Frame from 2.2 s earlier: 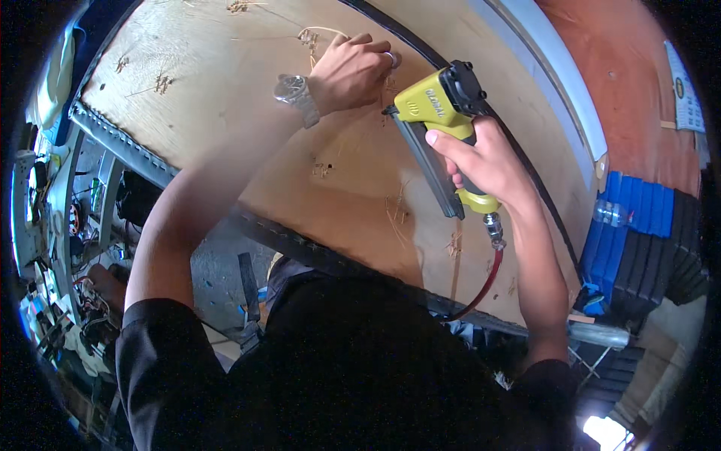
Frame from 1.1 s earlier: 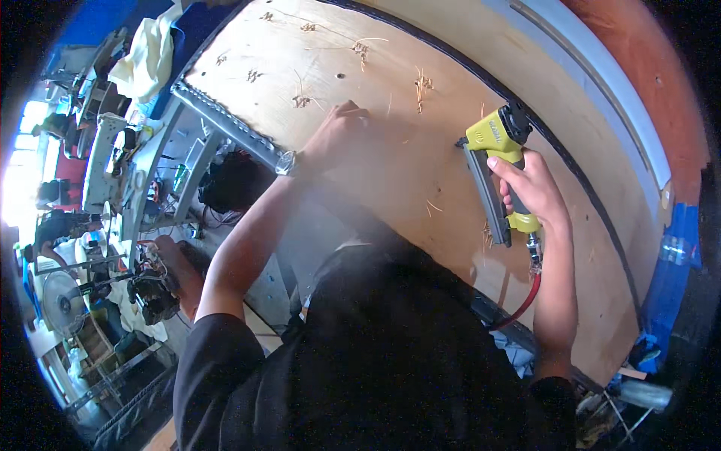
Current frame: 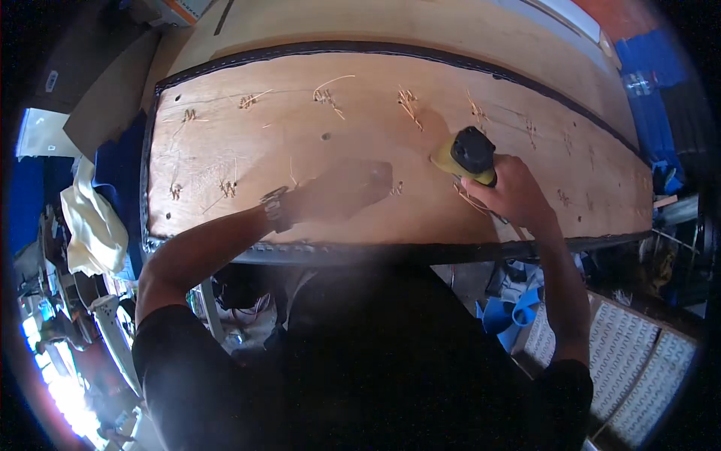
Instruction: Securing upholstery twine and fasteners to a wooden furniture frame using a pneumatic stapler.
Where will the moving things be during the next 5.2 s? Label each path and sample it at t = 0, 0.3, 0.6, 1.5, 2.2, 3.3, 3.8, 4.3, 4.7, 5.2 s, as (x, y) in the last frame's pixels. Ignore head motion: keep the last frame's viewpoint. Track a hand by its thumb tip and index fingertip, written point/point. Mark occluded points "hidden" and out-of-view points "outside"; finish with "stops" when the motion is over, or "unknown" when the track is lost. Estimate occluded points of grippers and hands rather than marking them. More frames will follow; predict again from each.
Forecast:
yellow pneumatic stapler: (467, 160) (451, 159) (428, 163) (424, 151) (451, 147) (446, 149) stops
tan twine strand: (397, 187) (382, 186) (377, 189) (372, 177) (382, 185) stops
left hand: (381, 185)/(374, 190) (363, 145)/(361, 154) (374, 144)/(368, 151) (399, 211)/(401, 197) (309, 125)/(312, 110) (302, 103)/(323, 80) (287, 108)/(288, 108) (299, 96)/(308, 89) (278, 81)/(274, 80) (304, 76)/(305, 73)
right hand: (467, 182)/(472, 170) (451, 190)/(455, 180) (429, 194)/(434, 180) (433, 184)/(435, 171) (454, 173)/(460, 164) (449, 176)/(451, 161) (444, 179)/(448, 162) (447, 178)/(453, 165) (447, 177)/(454, 165) (445, 175)/(450, 160)

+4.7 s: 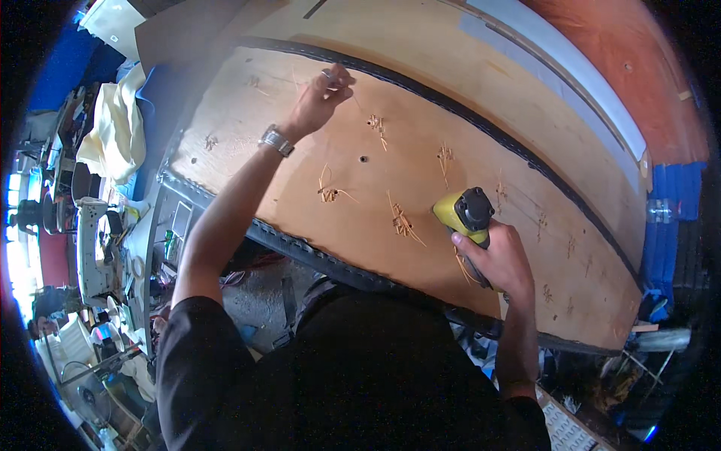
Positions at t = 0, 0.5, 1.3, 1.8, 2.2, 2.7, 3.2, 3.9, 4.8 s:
yellow pneumatic stapler: (465, 214) (465, 211) (456, 210) (456, 165) (408, 137) (412, 140) (413, 135) (452, 169) (439, 172)
left hand: (350, 91)/(347, 88) (375, 99)/(376, 96) (388, 132)/(387, 138) (392, 180)/(390, 180) (395, 190)/(396, 189) (396, 192)/(400, 187) (381, 118)/(382, 109) (332, 200)/(345, 192) (347, 201)/(334, 206)
right hand: (456, 238)/(467, 230) (456, 235)/(464, 224) (452, 235)/(461, 222) (451, 186)/(462, 201) (408, 162)/(421, 171) (404, 161)/(415, 170) (407, 160)/(415, 170) (443, 188)/(452, 200) (431, 197)/(447, 193)

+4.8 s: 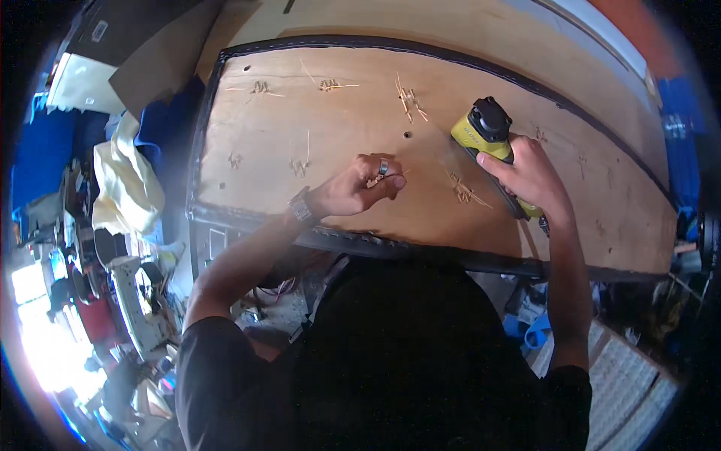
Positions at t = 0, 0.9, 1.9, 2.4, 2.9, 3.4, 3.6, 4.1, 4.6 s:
yellow pneumatic stapler: (483, 133) (423, 155) (424, 140) (416, 148) (446, 148) (441, 150) (440, 146) (426, 111) (355, 85)
tan twine strand: (397, 177) (370, 172) (369, 178) (377, 162) (377, 177) stops
left hand: (404, 183)/(391, 192) (364, 127)/(362, 146) (365, 161)/(363, 163) (410, 202)/(406, 193) (327, 124)/(326, 113) (338, 85)/(339, 84) (351, 98)/(351, 101) (364, 127)/(358, 131) (369, 131)/(367, 131)
right hand: (483, 160)/(495, 152) (421, 190)/(426, 173) (422, 173)/(430, 169) (421, 174)/(427, 163) (446, 173)/(454, 168) (443, 177)/(450, 164) (440, 172)/(447, 163) (427, 134)/(436, 137) (363, 105)/(385, 111)

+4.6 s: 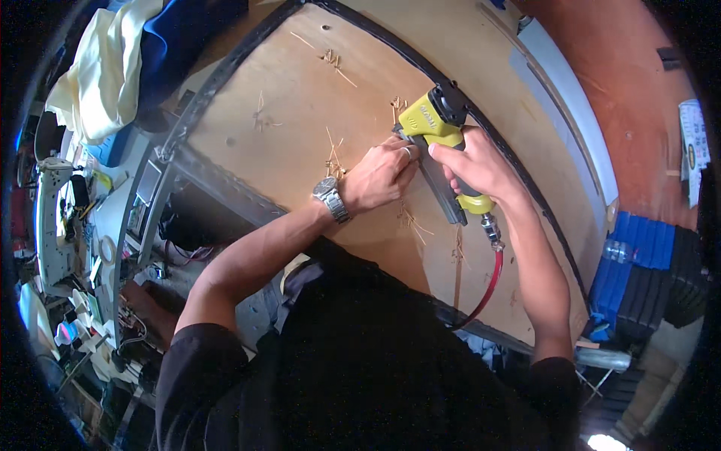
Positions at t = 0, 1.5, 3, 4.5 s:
yellow pneumatic stapler: (434, 124) (472, 176) (449, 163) (378, 156)
left hand: (412, 167)/(408, 165) (326, 169)/(325, 147) (357, 157)/(350, 167) (355, 128)/(338, 133)
right hand: (433, 148)/(443, 162) (462, 195)/(463, 203) (442, 189)/(450, 206) (364, 184)/(380, 178)

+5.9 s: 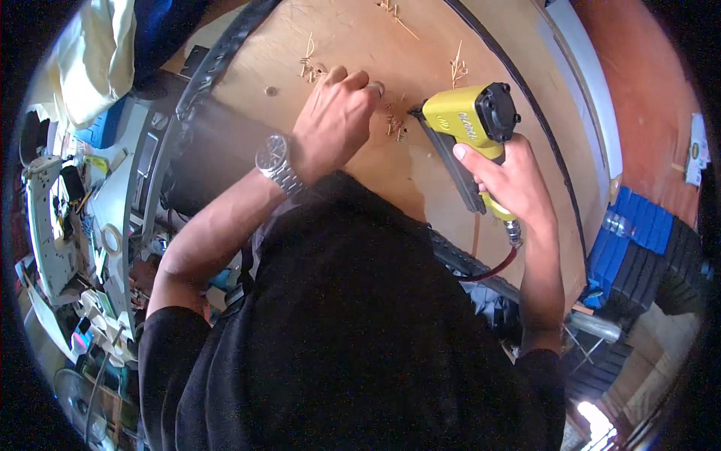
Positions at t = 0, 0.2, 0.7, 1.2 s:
yellow pneumatic stapler: (471, 121) (467, 118) (460, 108) (489, 140)
left hand: (365, 108)/(374, 100) (389, 150)/(393, 140) (402, 166)/(399, 153) (365, 25)/(365, 4)
right hand: (461, 153)/(462, 142) (457, 147)/(458, 141) (457, 143)/(461, 133) (480, 160)/(482, 155)

